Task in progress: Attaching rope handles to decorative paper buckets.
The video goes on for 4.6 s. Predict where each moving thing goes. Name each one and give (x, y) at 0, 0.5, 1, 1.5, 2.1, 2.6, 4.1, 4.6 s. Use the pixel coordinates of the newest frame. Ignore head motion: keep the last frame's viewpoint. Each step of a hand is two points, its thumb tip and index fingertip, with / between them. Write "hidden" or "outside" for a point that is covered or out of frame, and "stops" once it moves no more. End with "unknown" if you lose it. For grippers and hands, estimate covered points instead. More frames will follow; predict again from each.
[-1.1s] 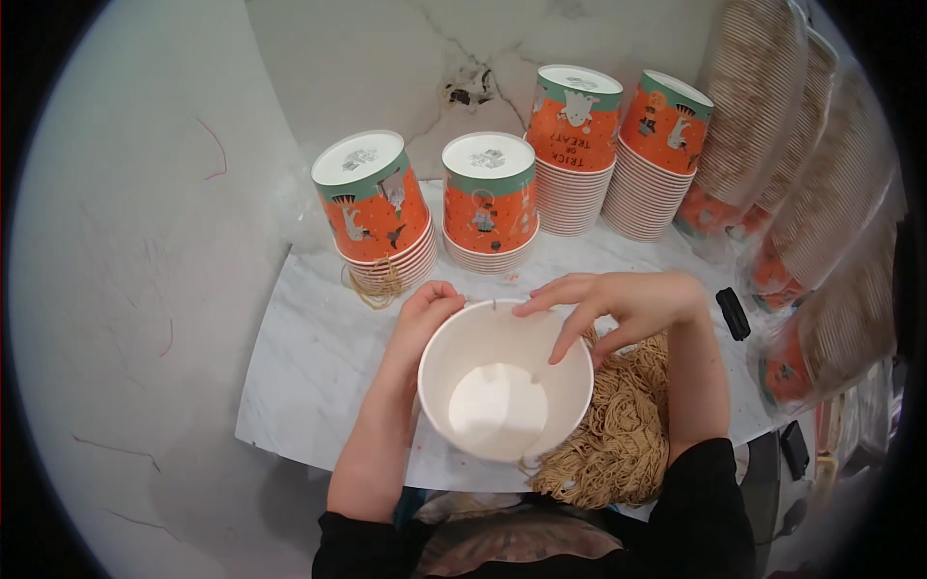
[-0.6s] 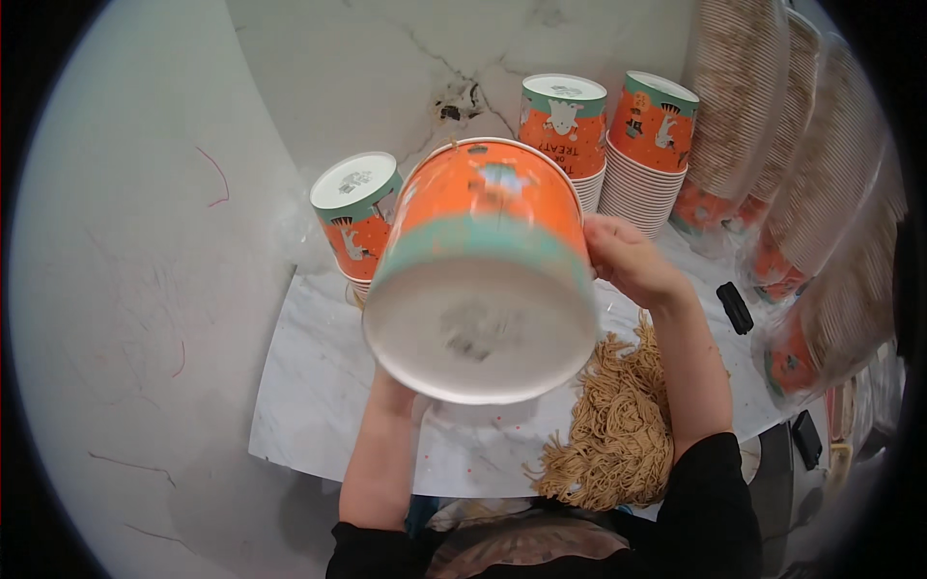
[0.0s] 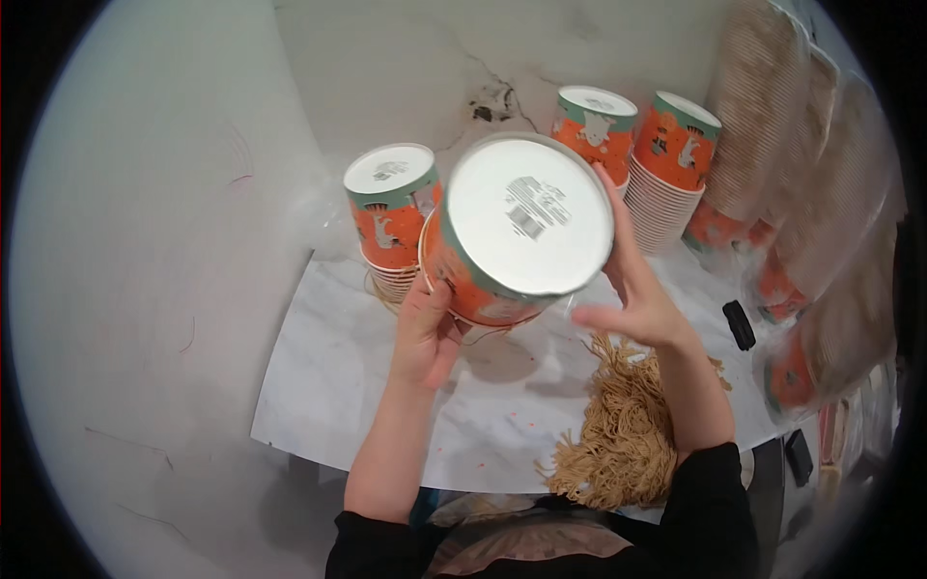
orange and green Halloween paper bucket with rope handle: (514, 232) (381, 132) (388, 195) (396, 200) stops
orange and green Halloween paper bucket: (504, 213) (504, 213) (504, 213) (504, 213) (519, 203) (525, 166) (504, 320) (500, 319)
left hand: (429, 275)/(450, 248) (344, 212)/(321, 201) (359, 267)/(351, 253) (349, 272)/(331, 265) (399, 286)/(390, 264) (410, 265)/(378, 251) (485, 366)/(462, 328) (484, 361)/(457, 323)
right hand: (564, 306)/(599, 166) (387, 154)/(442, 64) (384, 200)/(429, 127) (452, 186)/(474, 134) (525, 203)/(526, 181) (537, 166)/(537, 142) (635, 371)/(638, 365) (625, 330)/(625, 331)

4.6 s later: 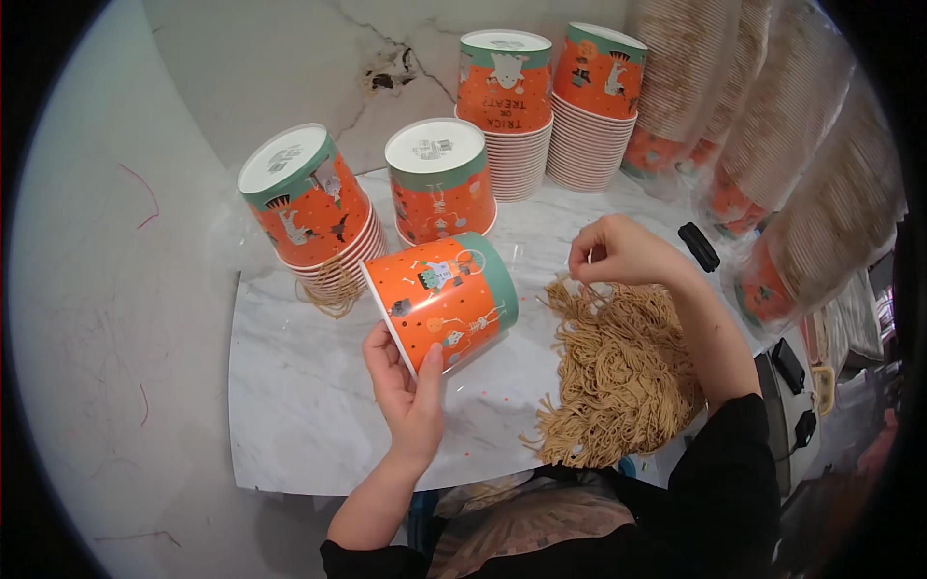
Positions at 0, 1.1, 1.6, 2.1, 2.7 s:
orange and green Halloween paper bucket: (440, 300) (432, 302) (420, 298) stops
tan rope strand: (582, 281) (438, 313) (446, 337) (443, 344) (424, 350)
left hand: (434, 349)/(395, 314) (419, 350)/(388, 310) (435, 357)/(423, 331) (430, 356)/(427, 343) (416, 358)/(424, 357)
right hand: (581, 277)/(582, 277) (380, 228)/(388, 229) (476, 329)/(482, 320) (468, 338)/(476, 327) (445, 347)/(439, 337)

